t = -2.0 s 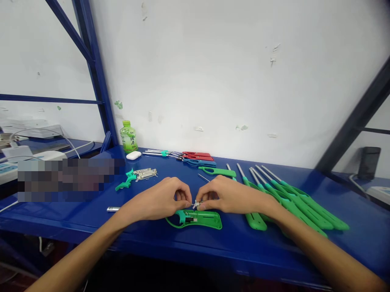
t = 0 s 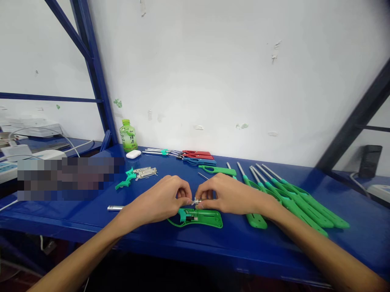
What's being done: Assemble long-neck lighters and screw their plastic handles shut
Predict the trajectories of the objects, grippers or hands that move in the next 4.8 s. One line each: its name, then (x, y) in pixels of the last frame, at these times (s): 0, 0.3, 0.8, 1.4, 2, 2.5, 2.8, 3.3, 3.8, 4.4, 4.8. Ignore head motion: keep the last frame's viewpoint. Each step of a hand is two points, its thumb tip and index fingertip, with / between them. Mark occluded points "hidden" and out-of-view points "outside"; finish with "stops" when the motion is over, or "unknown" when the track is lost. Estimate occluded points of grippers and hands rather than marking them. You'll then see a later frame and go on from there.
small white lighter lever: (196, 202) (196, 204) (197, 207) (197, 213) stops
left hand: (191, 200)/(188, 208) (191, 202)/(191, 210) (181, 201)/(183, 202) (180, 217)/(184, 215) (179, 218)/(183, 218) stops
right hand: (196, 209)/(198, 208) (196, 211)/(197, 212) (197, 214)/(196, 209) (199, 219)/(198, 217) (204, 221)/(196, 217) (200, 221)/(194, 217) (199, 223)/(195, 212) (200, 224)/(194, 218) (199, 224)/(191, 218) stops

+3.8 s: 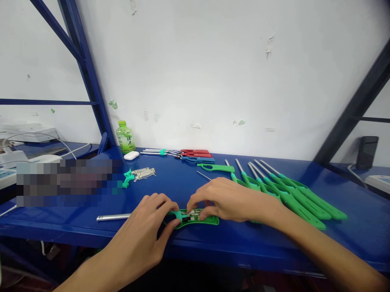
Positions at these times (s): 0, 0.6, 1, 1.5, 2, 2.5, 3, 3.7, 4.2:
green handle cover half: (218, 168) (218, 168) (218, 168) (218, 168) (215, 167) (215, 161) (189, 204) (187, 211) (186, 212)
left hand: (176, 217)/(180, 215) (176, 218)/(180, 215) (175, 218)/(180, 216) (176, 216)/(181, 215) (177, 213)/(183, 207) (177, 213)/(182, 206) (159, 202)/(164, 187) (159, 206)/(165, 209) (159, 207)/(164, 214)
right hand: (198, 222)/(190, 217) (198, 223)/(190, 217) (197, 224)/(189, 217) (197, 223)/(191, 216) (220, 169)/(219, 167) (220, 167)/(215, 160) (197, 215)/(192, 203) (194, 225)/(190, 211) (191, 225)/(194, 213)

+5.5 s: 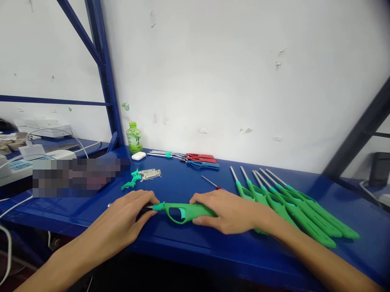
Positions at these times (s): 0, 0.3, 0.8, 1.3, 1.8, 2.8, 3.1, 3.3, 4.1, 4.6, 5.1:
green long-neck lighter: (180, 213) (179, 207) (176, 209) (175, 212) (172, 204) (174, 205) (169, 206) (169, 208) stops
green handle cover half: (191, 211) (189, 204) (188, 206) (186, 210) (184, 201) (184, 203) (181, 205) (181, 207) stops
small red-handled screwdriver: (216, 187) (216, 187) (216, 187) (216, 187) (216, 187) (216, 187) (216, 187) (216, 187) (215, 184) (211, 172) (209, 170)
left hand: (158, 209)/(158, 208) (156, 205)/(168, 197) (142, 212)/(168, 205) (141, 215)/(169, 207) (162, 208)/(166, 202) (161, 212)/(169, 195) (155, 208)/(163, 202) (158, 207)/(163, 210) (160, 176)/(164, 178) (161, 173)/(162, 179) (177, 162)/(177, 165)
right hand: (195, 224)/(195, 215) (189, 209)/(195, 216) (192, 200)/(193, 228) (191, 214)/(189, 225) (187, 212)/(184, 206) (190, 194)/(189, 212) (185, 218)/(178, 207) (185, 216)/(183, 214) (208, 185)/(212, 183) (219, 178)/(212, 177) (213, 169)/(207, 170)

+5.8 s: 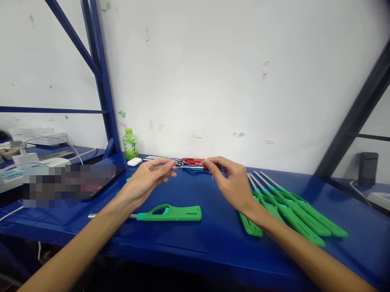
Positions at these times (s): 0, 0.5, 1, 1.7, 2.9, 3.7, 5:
green handle cover half: (175, 213) (175, 213) (175, 213) (175, 213) (175, 213) (175, 213) (188, 215)
small red-handled screwdriver: (204, 169) (204, 167) (204, 165) (203, 166) (204, 165) (210, 160) (201, 184)
left hand: (178, 162)/(176, 165) (178, 162)/(177, 166) (178, 161)/(178, 164) (178, 159)/(178, 163) (180, 160)/(179, 163) (183, 168)/(182, 163) (198, 207)/(206, 196)
right hand: (207, 163)/(201, 166) (209, 161)/(203, 164) (209, 161)/(204, 164) (208, 162)/(202, 163) (209, 162)/(204, 162) (212, 157)/(214, 153) (196, 177)/(195, 171)

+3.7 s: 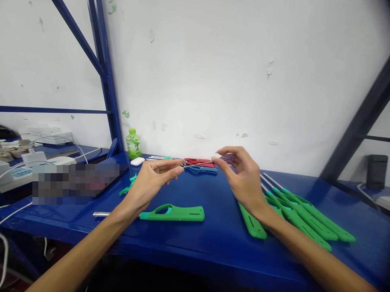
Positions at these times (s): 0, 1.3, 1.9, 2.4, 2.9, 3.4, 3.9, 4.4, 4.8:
green long-neck lighter: (163, 214) (164, 215) (164, 214) (164, 214) (176, 213) (179, 212) stops
green handle cover half: (179, 213) (191, 216) (191, 216) (192, 215) (187, 212) (189, 210) stops
small red-handled screwdriver: (213, 161) (205, 184) (203, 183) (204, 185) (203, 185) (203, 185) (206, 183) stops
left hand: (187, 168)/(185, 163) (201, 207)/(209, 196) (203, 207)/(204, 210) (202, 203)/(205, 211) (192, 222)/(194, 207) stops
right hand: (216, 158)/(217, 154) (200, 178)/(198, 171) (196, 183)/(194, 172) (200, 178)/(194, 169) (200, 177)/(189, 165) (200, 176)/(189, 168) (200, 174)/(194, 166) stops

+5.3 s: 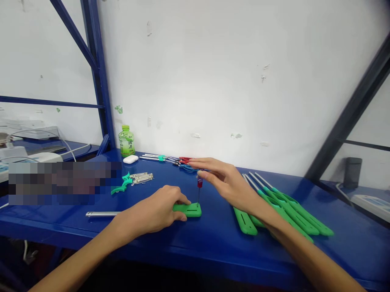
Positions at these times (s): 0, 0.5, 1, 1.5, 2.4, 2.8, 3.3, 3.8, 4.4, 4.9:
green long-neck lighter: (174, 210) (174, 209) (174, 209) (174, 208) (213, 213) (236, 215) (233, 220) stops
green handle cover half: (184, 208) (183, 208) (183, 208) (183, 207) (217, 223) (239, 234) stops
small red-handled screwdriver: (200, 183) (199, 183) (201, 182) (200, 180) (223, 153) (219, 157) (184, 187) (179, 187) stops
blue plastic handle shells: (188, 169) (188, 169) (188, 169) (188, 169) (188, 169) (188, 169) (188, 169) (200, 167) (182, 192) (168, 208)
right hand: (198, 173)/(187, 168) (199, 173)/(186, 167) (198, 173)/(192, 168) (191, 180)/(193, 175) (220, 146)/(221, 145) (216, 150)/(215, 150) (199, 186)/(192, 189) (208, 172)/(202, 174) (184, 200)/(179, 180) (185, 201)/(181, 204)

